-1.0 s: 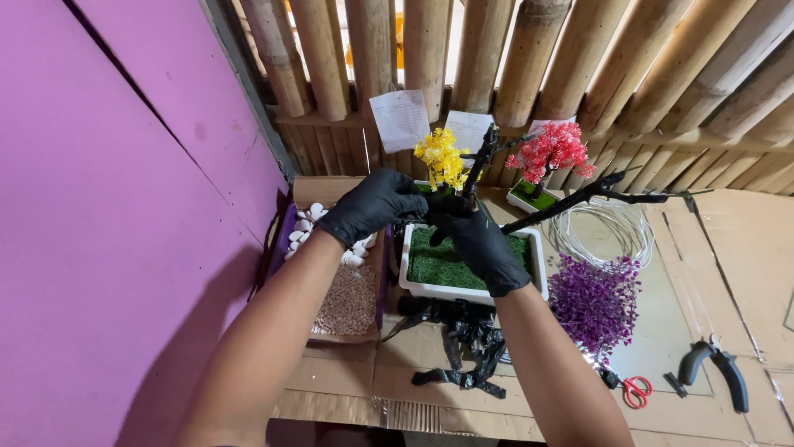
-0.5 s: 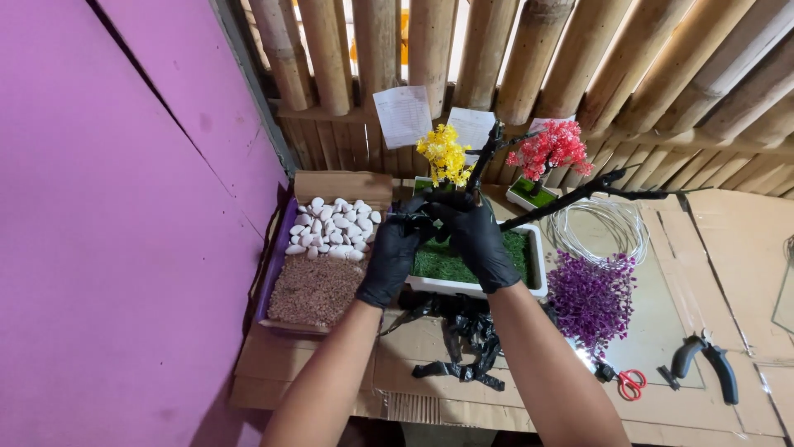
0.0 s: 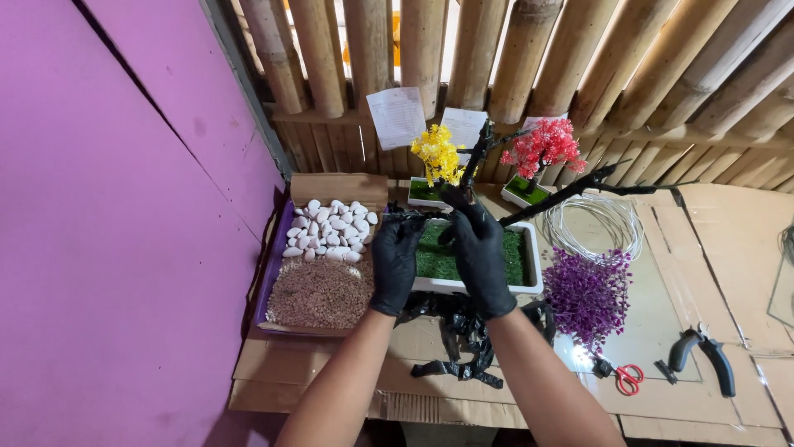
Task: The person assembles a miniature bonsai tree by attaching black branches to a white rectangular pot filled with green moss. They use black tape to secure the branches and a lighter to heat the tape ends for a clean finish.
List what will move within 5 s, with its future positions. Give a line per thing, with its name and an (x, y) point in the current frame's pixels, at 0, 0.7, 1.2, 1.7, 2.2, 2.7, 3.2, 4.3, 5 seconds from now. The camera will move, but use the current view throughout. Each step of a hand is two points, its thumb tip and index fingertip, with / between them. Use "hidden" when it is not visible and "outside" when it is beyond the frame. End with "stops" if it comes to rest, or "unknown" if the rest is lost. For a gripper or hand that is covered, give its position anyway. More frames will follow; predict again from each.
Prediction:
blue lighter: hidden (533, 349) (533, 349) (533, 349) (519, 341) (533, 351) (527, 309) (439, 232) (437, 233)
left hand: (425, 220)/(423, 216) (392, 235)/(395, 229) (425, 211)/(424, 204) (430, 219)/(424, 213) (423, 218)/(426, 214) (416, 215)/(414, 217) (433, 225)/(424, 213) (429, 219)/(422, 211) (436, 217)/(427, 199)
right hand: (450, 214)/(447, 196) (411, 221)/(411, 226) (411, 224)/(415, 229) (404, 272)/(410, 260) (532, 350)/(522, 330) (546, 356)/(537, 343) (508, 320)/(509, 305) (414, 221)/(414, 232) (408, 223)/(411, 228)

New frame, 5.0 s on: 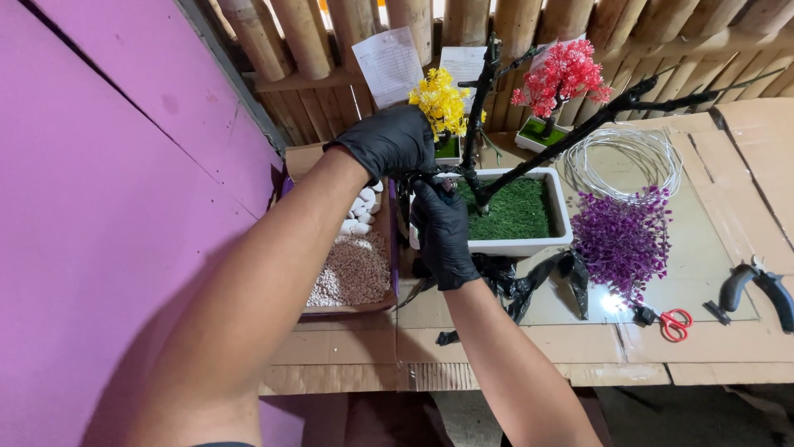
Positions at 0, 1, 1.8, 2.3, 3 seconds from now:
blue lighter: (448, 189) (441, 218) (437, 209) (423, 219) (443, 183)
left hand: (445, 172)/(433, 153) (438, 174)/(429, 135) (437, 173)/(424, 117) (447, 170)/(421, 107) (431, 166)/(422, 123)
right hand: (414, 182)/(418, 188) (434, 211)/(431, 220) (419, 205)/(435, 207) (396, 223)/(424, 201) (426, 178)/(436, 160)

